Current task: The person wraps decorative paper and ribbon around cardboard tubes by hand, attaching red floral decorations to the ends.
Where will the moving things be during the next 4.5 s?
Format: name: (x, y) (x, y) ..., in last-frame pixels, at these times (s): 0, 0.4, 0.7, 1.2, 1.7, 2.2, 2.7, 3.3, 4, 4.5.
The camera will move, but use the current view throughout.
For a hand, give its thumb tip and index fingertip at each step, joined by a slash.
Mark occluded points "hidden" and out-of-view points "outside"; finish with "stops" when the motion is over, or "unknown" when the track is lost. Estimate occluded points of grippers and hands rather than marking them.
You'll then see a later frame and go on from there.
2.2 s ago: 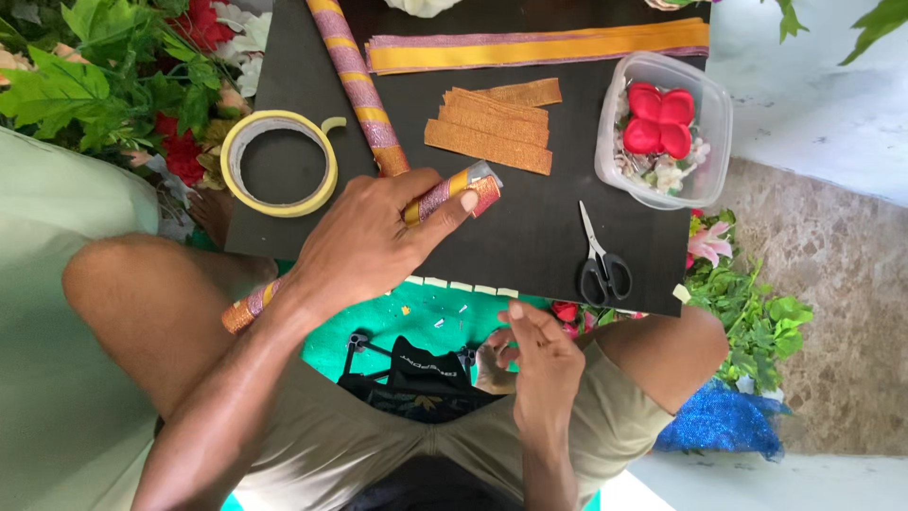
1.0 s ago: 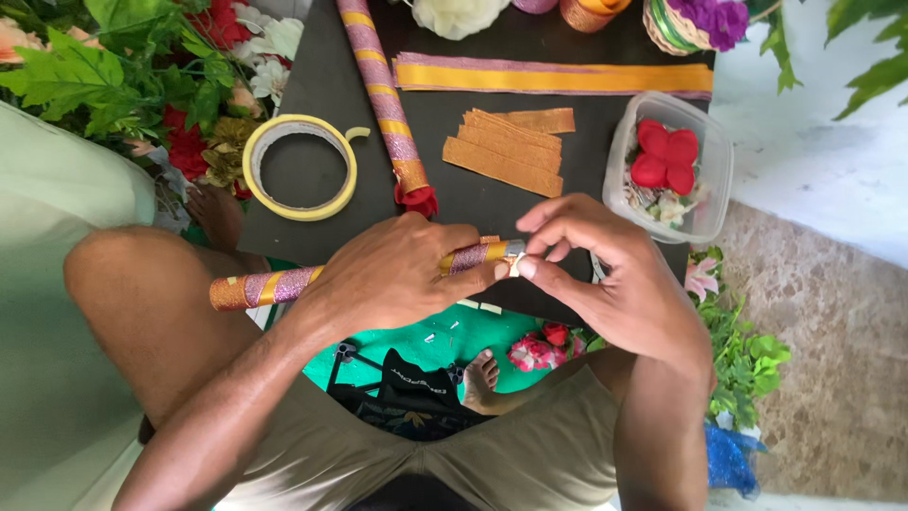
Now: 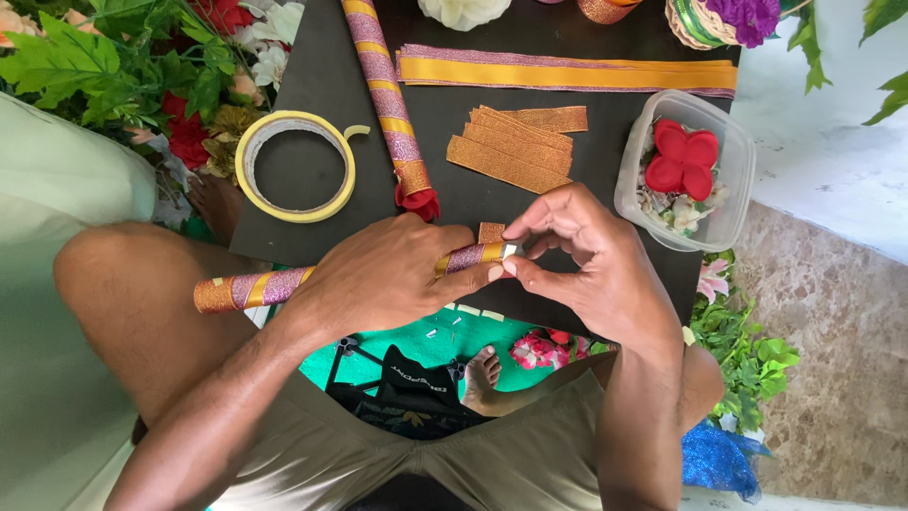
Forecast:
purple and gold striped tube: (357, 274) (356, 275) (358, 274) (359, 277) (367, 282) (360, 285) (397, 274) (420, 295) (431, 306) (440, 300)
copper glitter ribbon strip: (492, 234) (491, 230) (489, 229) (490, 220) (489, 220) (488, 214) (521, 244) (524, 229) stops
small piece of masking tape: (509, 251) (508, 247) (506, 244) (511, 244) (513, 233) (515, 236) (513, 211) hidden hidden hidden
left hand: (495, 270)/(444, 278) (492, 263)/(447, 275) (494, 262)/(436, 276) (496, 264)/(464, 249) (500, 266)/(471, 259) (500, 269)/(465, 243) (504, 239)/(446, 261) (503, 205)/(483, 274) (507, 201)/(490, 282) (517, 210)/(505, 288)
right hand: (506, 263)/(523, 232) (510, 259)/(497, 251) (510, 259)/(499, 228) (509, 241)/(499, 226) (515, 249)/(506, 219) (521, 228)/(504, 216) (526, 241)/(515, 212) (523, 240)/(527, 250) (530, 243)/(534, 248) (532, 247)/(526, 223)

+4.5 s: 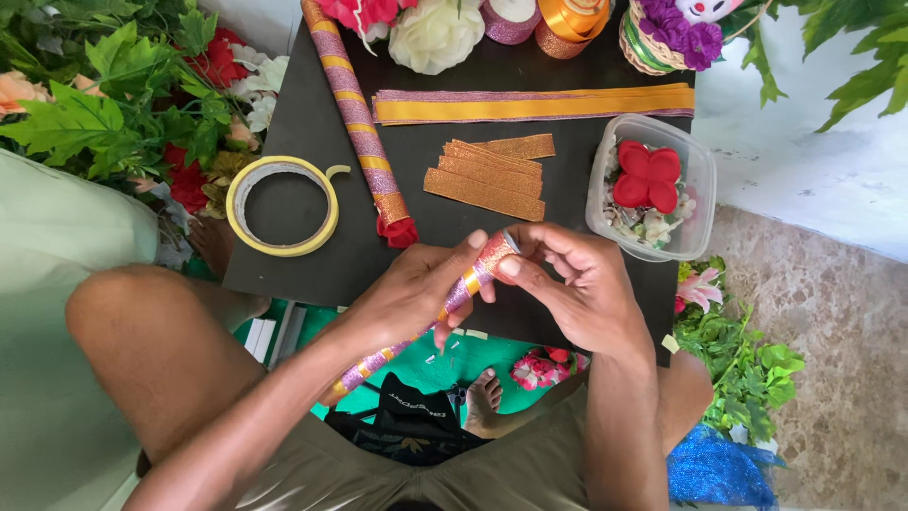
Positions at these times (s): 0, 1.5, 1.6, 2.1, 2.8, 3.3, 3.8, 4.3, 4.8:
purple and gold striped tube: (420, 321) (421, 336) (422, 336) (425, 331) (424, 330) (425, 336) (425, 340) (433, 334) (423, 332)
right hand: (503, 266)/(497, 244) (499, 260)/(502, 270) (500, 260)/(499, 247) (496, 263)/(491, 235) (493, 258)/(500, 267) (495, 254)/(498, 269) (497, 256)/(503, 266) (498, 253)/(496, 247) (496, 258)/(501, 270)

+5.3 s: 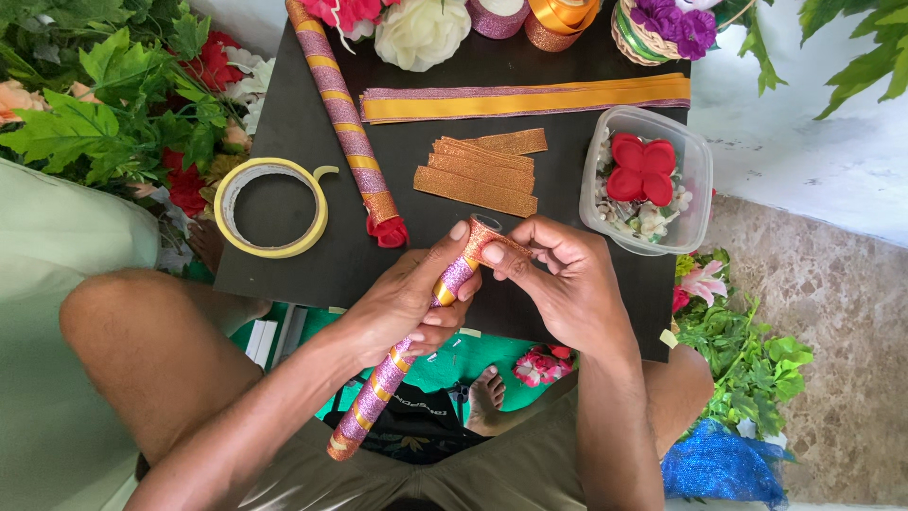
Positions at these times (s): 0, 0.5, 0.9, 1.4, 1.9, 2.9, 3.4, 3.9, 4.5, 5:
purple and gold striped tube: (413, 338) (412, 344) (423, 336) (412, 335) (411, 342) (424, 344) (412, 339) (410, 342) (411, 357) (417, 353)
left hand: (466, 223)/(467, 297) (463, 221)/(461, 302) (476, 235)/(479, 304) (467, 227)/(471, 295) (463, 221)/(471, 293) (464, 223)/(485, 305) (469, 230)/(471, 295) (465, 225)/(470, 293) (468, 231)/(473, 308) (486, 244)/(484, 307)
right hand: (483, 252)/(492, 268) (474, 259)/(471, 233) (478, 264)/(478, 255) (481, 259)/(485, 269) (481, 254)/(484, 266) (478, 259)/(475, 258) (476, 256)/(483, 262) (485, 248)/(489, 263) (484, 260)/(474, 230) (486, 258)/(478, 239)

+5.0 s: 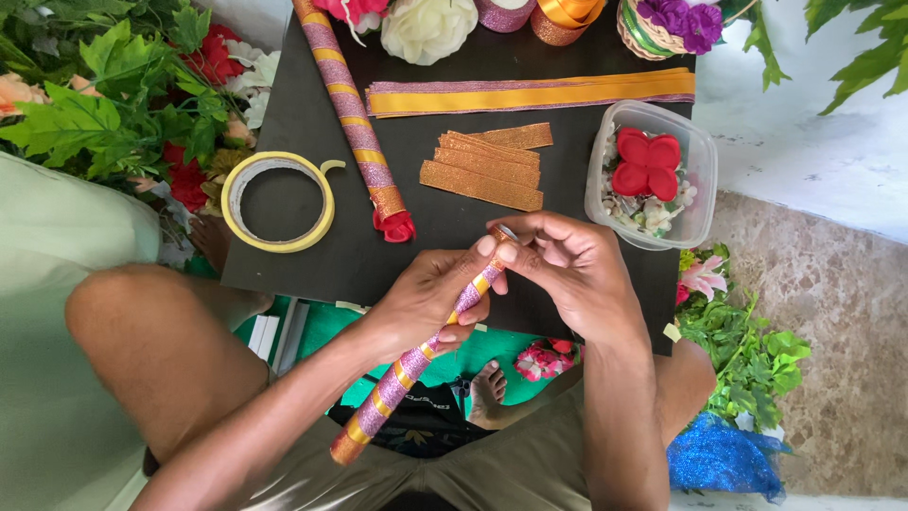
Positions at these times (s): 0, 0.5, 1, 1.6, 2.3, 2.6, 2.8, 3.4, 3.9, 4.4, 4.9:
purple and gold striped tube: (426, 345) (406, 333) (414, 350) (425, 356) (427, 356) (429, 358) (433, 356) (427, 368) (422, 377) (388, 311) (379, 297)
copper glitter ribbon strip: (501, 243) (475, 223) (489, 244) (501, 255) (504, 256) (504, 258) (506, 262) (506, 271) (506, 265) (371, 170) (354, 157)
small piece of masking tape: hidden (474, 328) (474, 327) (525, 291) (507, 270) (505, 270) (507, 273) (510, 276) (507, 267) (371, 171) (355, 160)
left hand: (494, 236)/(491, 299) (466, 217)/(469, 272) (483, 240)/(486, 295) (500, 254)/(490, 304) (503, 254)/(493, 303) (505, 257)/(493, 307) (499, 257)/(491, 312) (506, 278)/(496, 326) (491, 253)/(504, 307) (356, 165)/(388, 212) (338, 158)/(383, 200)
right hand: (494, 251)/(485, 231) (488, 350)/(484, 351) (479, 330)/(478, 331) (536, 297)/(533, 298) (508, 271)/(507, 277) (504, 271)/(506, 279) (505, 276)/(509, 283) (509, 285)/(505, 267) (541, 290)/(512, 271) (476, 413)/(435, 398) (547, 365)/(538, 345)

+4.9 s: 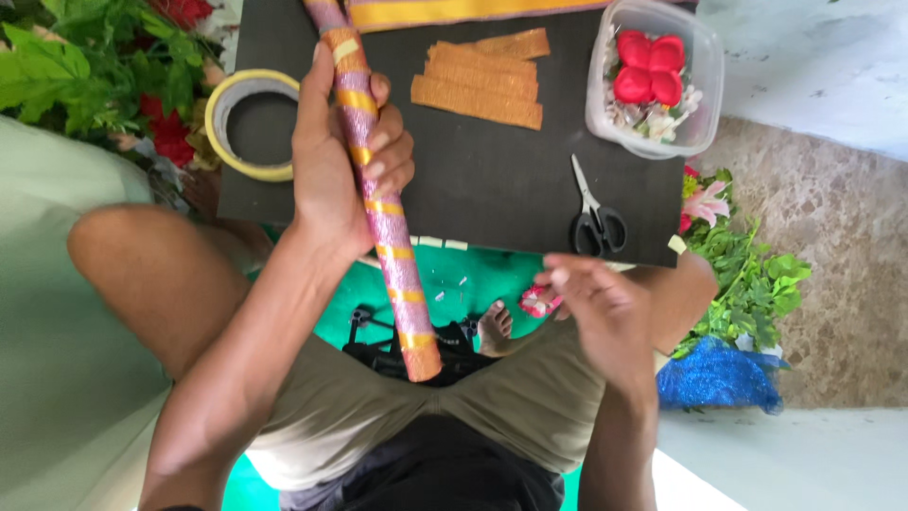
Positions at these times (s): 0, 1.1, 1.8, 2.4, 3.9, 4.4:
purple and gold striped tube: (383, 206) (464, 309) (472, 303) (471, 301) stops
copper glitter ribbon strip: (343, 48) (545, 235) (546, 229) (544, 227) hidden hidden
red fabric flower: (648, 68) (648, 68) (659, 66) (694, 61) (559, 226) (556, 230)
small white flower piece: hidden hidden hidden hidden (650, 125) (600, 198)
left hand: (326, 50)/(379, 100) (557, 242)/(546, 270) (543, 221)/(539, 271) (541, 212)/(531, 270) (542, 234)/(524, 277) (533, 237)/(521, 281)
right hand: (556, 277)/(545, 260) (656, 105)/(663, 75) (672, 85)/(680, 77) (666, 103)/(685, 84) (649, 128)/(650, 123) (615, 205)/(611, 195)

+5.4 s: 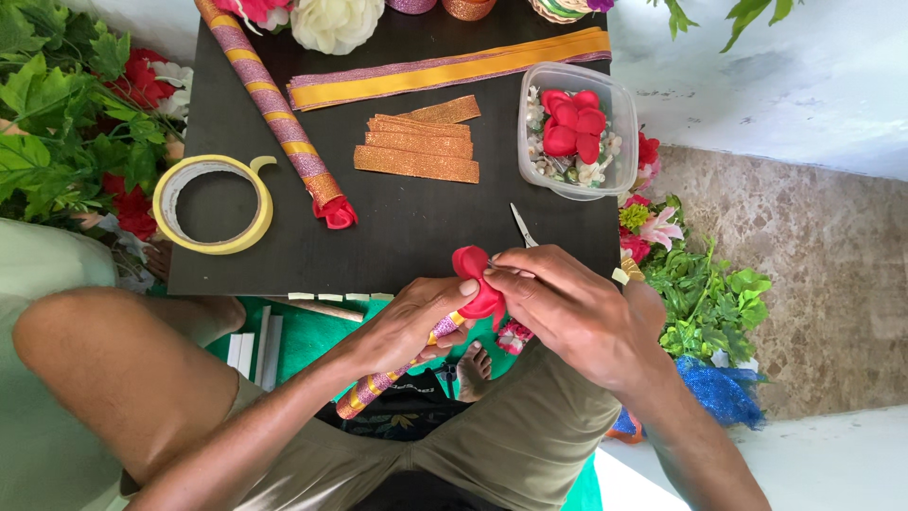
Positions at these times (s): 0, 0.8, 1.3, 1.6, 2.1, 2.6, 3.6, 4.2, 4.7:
purple and gold striped tube: (414, 351) (407, 366) (403, 363) (394, 367) (385, 383) (432, 357) (345, 133) (332, 123) (324, 118)
copper glitter ribbon strip: hidden hidden (485, 344) (488, 349) (509, 411) (528, 452) (407, 215) (387, 199) (377, 195)
red fabric flower: (480, 284) (491, 315) (521, 342) (527, 350) (543, 414) (543, 454) (423, 236) (403, 220) (394, 216)
small white flower piece: (490, 268) (504, 305) hidden hidden hidden hidden hidden hidden hidden
left hand: (473, 284)/(469, 326) (496, 318)/(476, 350) (508, 359)/(469, 384) (509, 365)/(464, 391) (526, 462)/(466, 418) (537, 414)/(503, 409) (198, 398)/(202, 417) (196, 394)/(198, 418) (203, 390)/(201, 411)
right hand: (508, 289)/(484, 284) (506, 312)/(479, 252) (521, 344)/(515, 330) (516, 350)/(514, 337) (522, 333)/(491, 335) (406, 345)/(401, 338) (313, 106)/(326, 99) (296, 89)/(312, 95) (283, 78)/(302, 87)

